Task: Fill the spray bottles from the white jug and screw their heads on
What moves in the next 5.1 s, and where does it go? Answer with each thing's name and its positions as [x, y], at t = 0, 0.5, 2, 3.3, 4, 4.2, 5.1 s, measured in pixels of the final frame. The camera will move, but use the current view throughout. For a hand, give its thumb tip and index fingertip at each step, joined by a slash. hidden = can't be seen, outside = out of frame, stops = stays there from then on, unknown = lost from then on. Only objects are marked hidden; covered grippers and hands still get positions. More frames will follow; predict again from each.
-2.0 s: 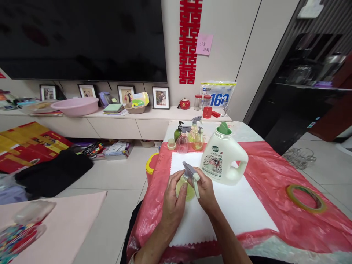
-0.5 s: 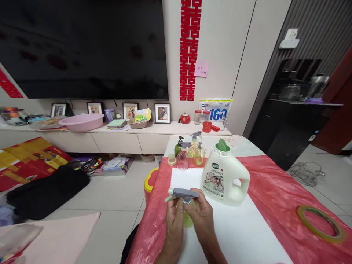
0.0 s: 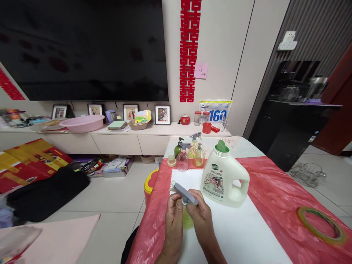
yellow spray bottle: [187, 218] [187, 218] [188, 219] [188, 219] [188, 219] [187, 216] [194, 222]
grey spray head with pale green trigger: [185, 194] [186, 195] [187, 196] [188, 195] [188, 196] [189, 196] [197, 189]
left hand: [180, 200]/[181, 199] [180, 199]/[181, 197] [179, 200]/[178, 194] [181, 202]/[178, 195] [181, 201]/[179, 195] [187, 210]/[181, 197] [203, 240]/[193, 201]
right hand: [187, 202]/[184, 195] [188, 201]/[182, 195] [186, 203]/[182, 195] [186, 203]/[182, 196] [185, 203]/[182, 197] [186, 204]/[184, 196] [198, 227]/[195, 192]

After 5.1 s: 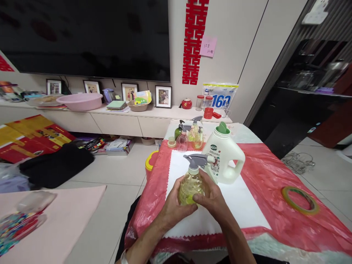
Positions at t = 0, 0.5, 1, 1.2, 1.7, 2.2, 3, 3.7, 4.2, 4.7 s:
yellow spray bottle: [191, 190] [205, 202] [267, 181] [270, 165] [253, 148] stops
grey spray head with pale green trigger: [197, 161] [219, 171] [295, 158] [292, 152] [263, 135] stops
pink spray bottle: [182, 143] [182, 143] [182, 143] [182, 143] [182, 143] [182, 143] [182, 143] [182, 143] [183, 144] [185, 160]
grey spray head with pink trigger: [185, 128] [185, 128] [185, 128] [185, 128] [185, 128] [185, 128] [185, 128] [185, 128] [185, 129] [186, 139]
left hand: [197, 205]/[191, 176] [192, 209]/[193, 179] [184, 196]/[187, 190] [184, 196]/[186, 191] [182, 197]/[185, 192] [181, 196]/[186, 191] [181, 196]/[187, 193] [177, 201]/[185, 194] [186, 137]/[182, 131] [186, 146]/[185, 146]
right hand: [194, 195]/[193, 168] [203, 224]/[201, 180] [260, 190]/[268, 170] [262, 167]/[276, 156] [245, 150]/[262, 141] unknown

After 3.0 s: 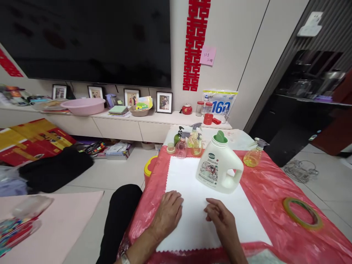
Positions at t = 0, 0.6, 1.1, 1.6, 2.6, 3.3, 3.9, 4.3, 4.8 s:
pink spray bottle: [181, 149] [181, 149] [182, 150] [183, 167] [179, 201] [185, 222] [175, 198] [180, 186] [179, 188]
grey spray head with pink trigger: [185, 134] [185, 134] [184, 135] [185, 146] [182, 184] [186, 186] [235, 170] [193, 216] [191, 215]
left hand: [178, 205]/[185, 202] [174, 210]/[183, 203] [185, 143]/[181, 138] [184, 154]/[184, 153] [186, 206]/[180, 185] [185, 232]/[189, 197] [179, 207]/[175, 184] [185, 193]/[176, 174] [186, 195]/[173, 176]
right hand: [209, 206]/[207, 202] [195, 203]/[193, 201] unknown

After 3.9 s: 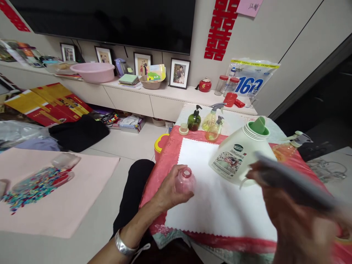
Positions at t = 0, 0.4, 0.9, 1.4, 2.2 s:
pink spray bottle: [185, 182] [190, 171] stops
grey spray head with pink trigger: [294, 185] [203, 203] stops
white jug with green spout: [242, 155] [242, 155] [242, 155] [244, 161] [249, 175]
left hand: [190, 194]/[187, 170] [198, 180]/[189, 159] stops
right hand: [260, 181]/[256, 168] [212, 200]/[204, 193] [264, 175]/[273, 164] unknown

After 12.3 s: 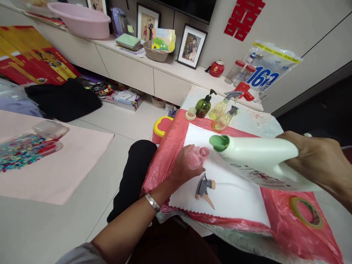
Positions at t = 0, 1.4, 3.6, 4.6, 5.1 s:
pink spray bottle: [196, 158] [196, 159] [195, 159] [198, 164] [201, 165]
grey spray head with pink trigger: [203, 186] [203, 186] [214, 149] [205, 149] [204, 148]
left hand: [203, 169]/[194, 147] [203, 170]/[193, 147] [202, 169]/[193, 147] [204, 163]/[204, 147] [203, 154]/[204, 147]

